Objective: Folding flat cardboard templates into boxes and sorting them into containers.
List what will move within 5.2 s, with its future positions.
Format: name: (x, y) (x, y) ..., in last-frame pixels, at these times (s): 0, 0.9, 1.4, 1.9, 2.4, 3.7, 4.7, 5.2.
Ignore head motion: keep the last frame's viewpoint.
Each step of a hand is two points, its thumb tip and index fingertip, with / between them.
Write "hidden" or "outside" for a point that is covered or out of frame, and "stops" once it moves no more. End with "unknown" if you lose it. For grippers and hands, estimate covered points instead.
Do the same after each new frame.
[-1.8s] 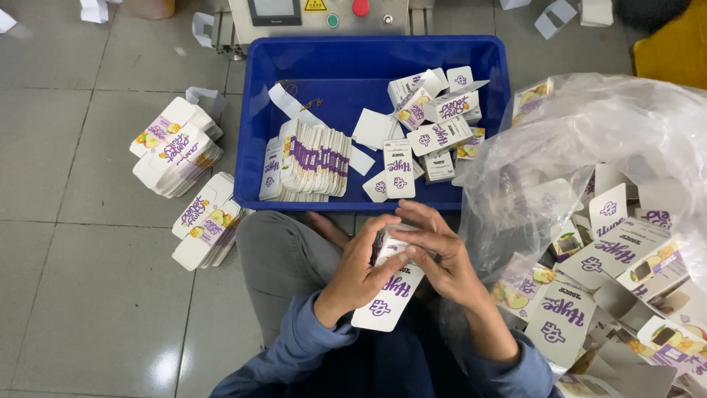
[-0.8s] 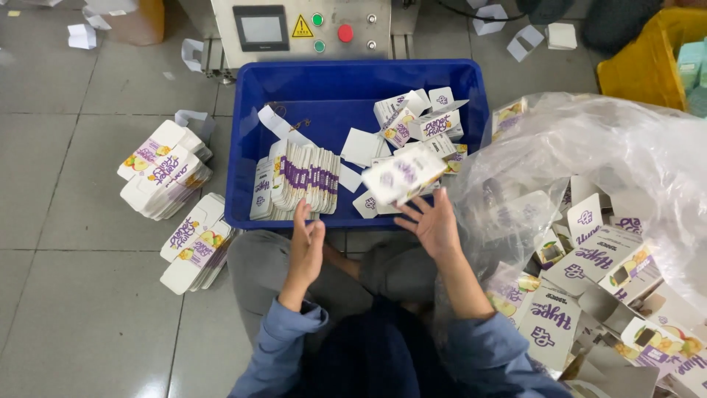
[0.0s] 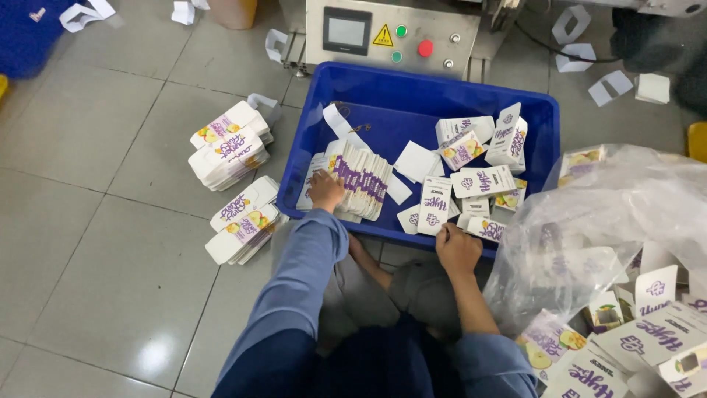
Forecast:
white and purple Hype carton: hidden (322, 144) (422, 223) (413, 257) (395, 231) (426, 282) (416, 260) (415, 267)
left hand: (343, 177)/(321, 170) (312, 177)/(315, 170) (420, 290)/(417, 259) (399, 275)/(410, 259) (423, 240)/(385, 201) (421, 274)/(426, 265) (428, 287)/(402, 216) (425, 293)/(402, 215)
right hand: (444, 230)/(445, 228) (406, 236)/(405, 229) (393, 252)/(438, 207) (404, 273)/(415, 260) (422, 258)/(445, 222) (446, 268)/(454, 274) (429, 264)/(435, 253) (436, 249)/(430, 234)

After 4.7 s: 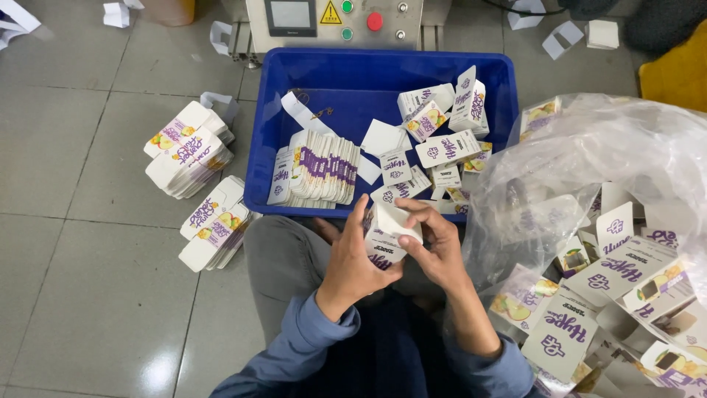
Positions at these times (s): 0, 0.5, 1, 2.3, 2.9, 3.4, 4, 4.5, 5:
white and purple Hype carton: (389, 237) (388, 243) (390, 246) (382, 249) (453, 119) stops
white and purple Hype carton: hidden hidden hidden hidden hidden hidden hidden (339, 153) (391, 203)
left hand: (400, 261)/(366, 194) (399, 267)/(367, 193) (400, 268)/(374, 193) (396, 267)/(365, 188) (418, 303)/(440, 302) unknown
right hand: (398, 237)/(403, 227) (404, 222)/(396, 209) (401, 222)/(401, 210) (398, 238)/(398, 223) (435, 191)/(456, 174) (421, 203)/(428, 189) (420, 207)/(421, 201) (410, 197)/(419, 181) (373, 241)/(402, 177)

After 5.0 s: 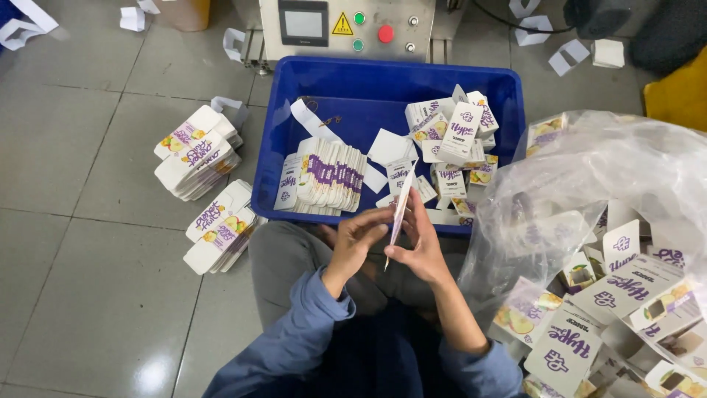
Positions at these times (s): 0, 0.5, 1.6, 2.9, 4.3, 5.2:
white and purple Hype carton: (399, 216) (392, 254) (409, 264) (402, 250) (382, 274) (480, 185)
left hand: (390, 230)/(393, 211) (385, 273)/(403, 229) (406, 252)/(404, 246) (406, 277)/(386, 206) (396, 288)/(375, 223) (322, 177)/(308, 176)
right hand: (380, 253)/(411, 190) (391, 265)/(390, 245) (430, 234)/(426, 253) (419, 230)/(415, 217) (393, 257)/(393, 238) (425, 227)/(427, 215)

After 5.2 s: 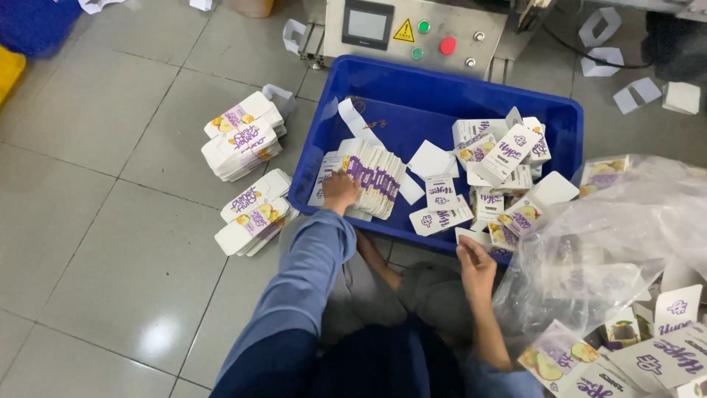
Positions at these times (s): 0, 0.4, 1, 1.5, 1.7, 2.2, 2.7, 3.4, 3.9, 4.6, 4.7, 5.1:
white and purple Hype carton: hidden (345, 171) (367, 163) (280, 179) (265, 186) (359, 195) (396, 231) (435, 263) (430, 299) (436, 276) stops
white and purple Hype carton: hidden hidden hidden (434, 181) (394, 161) (333, 177) stops
left hand: (357, 179)/(343, 176) (336, 177)/(336, 177) (354, 182)/(343, 185) (277, 190)/(274, 191) (259, 199)/(253, 193) (376, 220)/(339, 187) (402, 238)/(394, 221) (431, 267)/(420, 209) (431, 282)/(436, 263) (441, 309)/(424, 223) (439, 311)/(425, 224) (438, 312)/(429, 227)
right hand: (458, 248)/(461, 237) (460, 247)/(463, 237) (428, 237)/(435, 221) (430, 196)/(433, 198) (394, 175)/(404, 172) (377, 225)/(377, 214) (443, 256)/(451, 234) (461, 257)/(467, 223) (451, 276)/(475, 250) (450, 255)/(456, 247) (456, 251)/(456, 244) (453, 254)/(450, 241)

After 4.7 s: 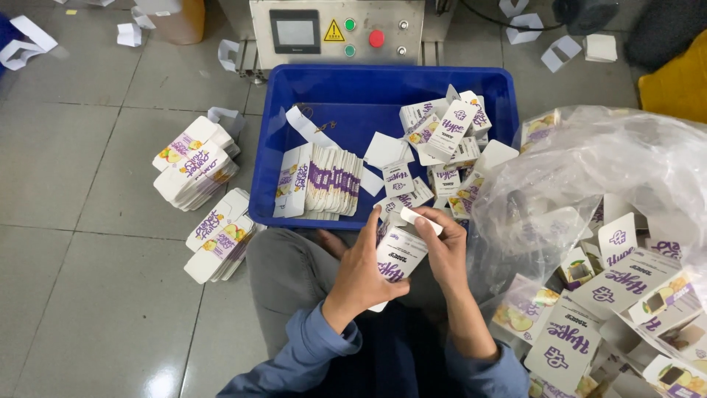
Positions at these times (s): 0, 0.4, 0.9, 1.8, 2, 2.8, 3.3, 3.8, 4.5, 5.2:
white and purple Hype carton: (399, 252) (397, 253) (398, 256) (404, 266) (405, 266) (395, 231) (446, 176) stops
white and purple Hype carton: (293, 180) (293, 180) (293, 180) (293, 180) (293, 180) (293, 180) (296, 172) (336, 155) (396, 235) (403, 224)
left hand: (407, 283)/(379, 205) (405, 283)/(383, 206) (408, 288)/(389, 209) (413, 301)/(404, 224) (415, 301)/(407, 226) (383, 241)/(362, 204) (314, 178)/(296, 175) (324, 181)/(329, 182) (402, 265)/(407, 217) (414, 238)/(401, 239)
right hand: (413, 224)/(412, 217) (410, 227)/(406, 215) (402, 248)/(403, 218) (407, 252)/(404, 225) (408, 253)/(405, 226) (423, 214)/(424, 200) (418, 217)/(439, 198) (421, 215)/(434, 196) (402, 239)/(404, 229) (421, 230)/(441, 202)

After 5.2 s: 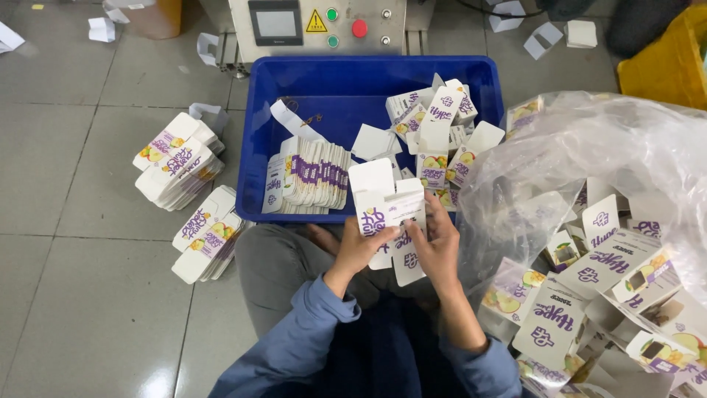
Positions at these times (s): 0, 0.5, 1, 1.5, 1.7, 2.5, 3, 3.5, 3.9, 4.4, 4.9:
white and purple Hype carton: (391, 217) (408, 233) (405, 253) (405, 248) (404, 249) (393, 242) (390, 241) (395, 243) (389, 241) (450, 142) (452, 146)
left hand: (402, 230)/(389, 232) (401, 239)/(385, 186) (400, 232)/(402, 224) (397, 235)/(399, 216) (398, 239)/(397, 217) (399, 268)/(367, 191) (396, 270)/(358, 192) (401, 269)/(368, 193) (393, 264)/(366, 194) (307, 181)/(283, 166) (304, 176)/(288, 179)
right hand: (409, 221)/(428, 193) (424, 221)/(429, 192) (422, 217)/(424, 237) (417, 222)/(431, 223) (416, 224)/(451, 180) (410, 223)/(408, 212) (409, 228)/(396, 209) (390, 235)/(393, 207) (389, 232)/(389, 203) (446, 180)/(438, 178) (398, 208)/(396, 206)

